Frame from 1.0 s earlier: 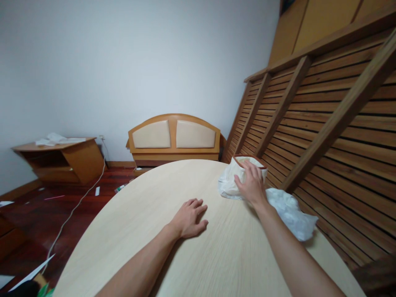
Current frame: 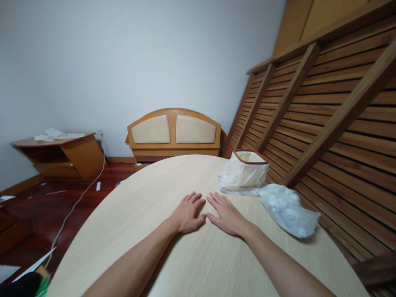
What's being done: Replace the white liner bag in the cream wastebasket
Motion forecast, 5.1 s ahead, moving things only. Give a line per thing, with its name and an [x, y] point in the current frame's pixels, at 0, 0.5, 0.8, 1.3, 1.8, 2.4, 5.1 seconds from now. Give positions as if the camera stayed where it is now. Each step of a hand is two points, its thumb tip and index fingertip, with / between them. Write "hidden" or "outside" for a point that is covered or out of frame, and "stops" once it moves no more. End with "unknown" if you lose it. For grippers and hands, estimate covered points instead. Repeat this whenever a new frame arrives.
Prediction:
cream wastebasket: [246, 172] [246, 172] [246, 172] [247, 172] [245, 174] [200, 184] [214, 190]
brown rim ring: [251, 157] [251, 157] [251, 157] [251, 157] [248, 162] [204, 171] [254, 181]
empty white liner bag: [243, 175] [243, 175] [243, 175] [239, 176] [239, 179] [198, 188] [212, 185]
left hand: [205, 217]/[206, 202] [205, 217]/[206, 202] [205, 217]/[206, 202] [205, 217]/[206, 203] [208, 210]/[204, 189] [206, 203]/[180, 175] [212, 204]/[202, 184]

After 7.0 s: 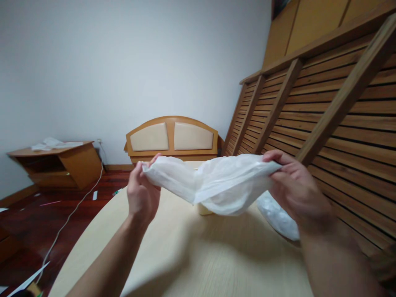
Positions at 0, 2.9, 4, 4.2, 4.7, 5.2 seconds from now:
empty white liner bag: [212, 183] [152, 205] stops
white liner bag with crumpled paper: [278, 216] [284, 207] [217, 238] [218, 237] [208, 226] [207, 235]
left hand: [142, 160]/[151, 169] [180, 181]/[179, 179] [208, 191]/[202, 195] [204, 187]/[199, 191] [208, 190]/[204, 193] [212, 196]/[210, 175]
right hand: [258, 167]/[254, 162] [262, 187]/[263, 176] [214, 211]/[208, 187] [214, 209]/[210, 198] [227, 182]/[225, 179] [211, 192]/[210, 171]

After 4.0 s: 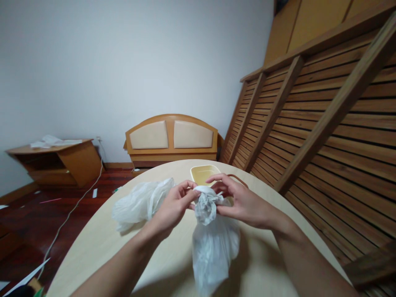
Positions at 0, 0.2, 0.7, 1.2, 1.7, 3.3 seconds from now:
white liner bag with crumpled paper: [213, 237] [214, 236] [204, 225] [203, 233] [207, 218] [196, 225]
left hand: [205, 190]/[199, 194] [201, 185]/[196, 189] [205, 189]/[201, 191] [209, 195]/[208, 173] [191, 180]/[184, 163] [188, 238]/[192, 227]
right hand: [211, 210]/[205, 186] [211, 208]/[207, 196] [225, 180]/[222, 177] [208, 191]/[208, 169] [219, 174]/[219, 179] [210, 214]/[213, 217]

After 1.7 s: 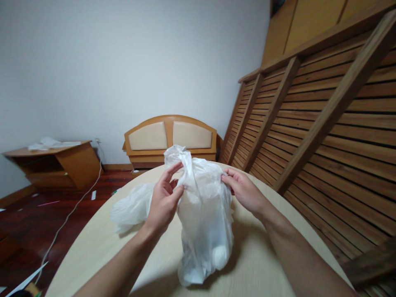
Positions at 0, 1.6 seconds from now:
white liner bag with crumpled paper: [204, 219] [194, 225]
left hand: [189, 181]/[182, 164] [186, 239]/[191, 228]
right hand: [216, 175]/[217, 180] [208, 214]/[211, 218]

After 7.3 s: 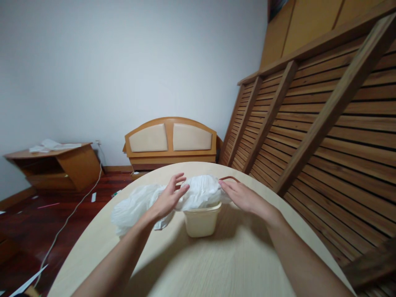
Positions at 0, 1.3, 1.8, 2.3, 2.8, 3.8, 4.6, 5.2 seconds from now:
cream wastebasket: [201, 216] [201, 216] [200, 225] [202, 227] [205, 239] [209, 240] [206, 238] [202, 228]
white liner bag with crumpled paper: [200, 193] [202, 223] [201, 224] [203, 228] [208, 237] [213, 240] [210, 237] [204, 233]
left hand: [188, 183]/[184, 174] [179, 232]/[179, 219] [196, 247]/[176, 201] [202, 248]/[182, 202] [204, 263]/[186, 209] [205, 271]/[191, 210] [201, 263]/[188, 209] [199, 269]/[173, 201]
right hand: [218, 182]/[215, 191] [225, 232]/[226, 230] [213, 248]/[210, 221] [213, 254]/[206, 218] [214, 193]/[213, 198] [223, 192]/[217, 193] [205, 201]/[209, 178] [208, 257]/[204, 221]

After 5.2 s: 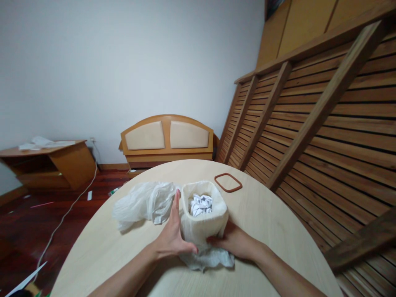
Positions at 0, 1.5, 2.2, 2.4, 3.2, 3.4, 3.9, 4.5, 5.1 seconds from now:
cream wastebasket: [204, 216] [199, 218] [196, 215] [193, 215] [194, 216] [194, 216] [195, 216] stops
brown rim ring: [228, 182] [228, 183] [203, 180] [195, 188] [193, 196] [193, 198] [194, 200] [199, 200] [199, 199]
white liner bag with crumpled paper: [204, 222] [203, 226] [199, 225] [195, 225] [195, 228] [195, 228] [198, 226] [201, 225] [201, 225]
left hand: [201, 252]/[176, 194] [198, 242]/[174, 194] [179, 220]/[177, 196] [176, 219]/[172, 195] stops
right hand: [208, 242]/[204, 212] [226, 192]/[225, 190] [192, 193]/[192, 192] [181, 208]/[180, 206] [176, 220]/[180, 219] [176, 221]/[179, 220] [187, 198]/[187, 187] [202, 180]/[197, 177] [200, 179]/[199, 181]

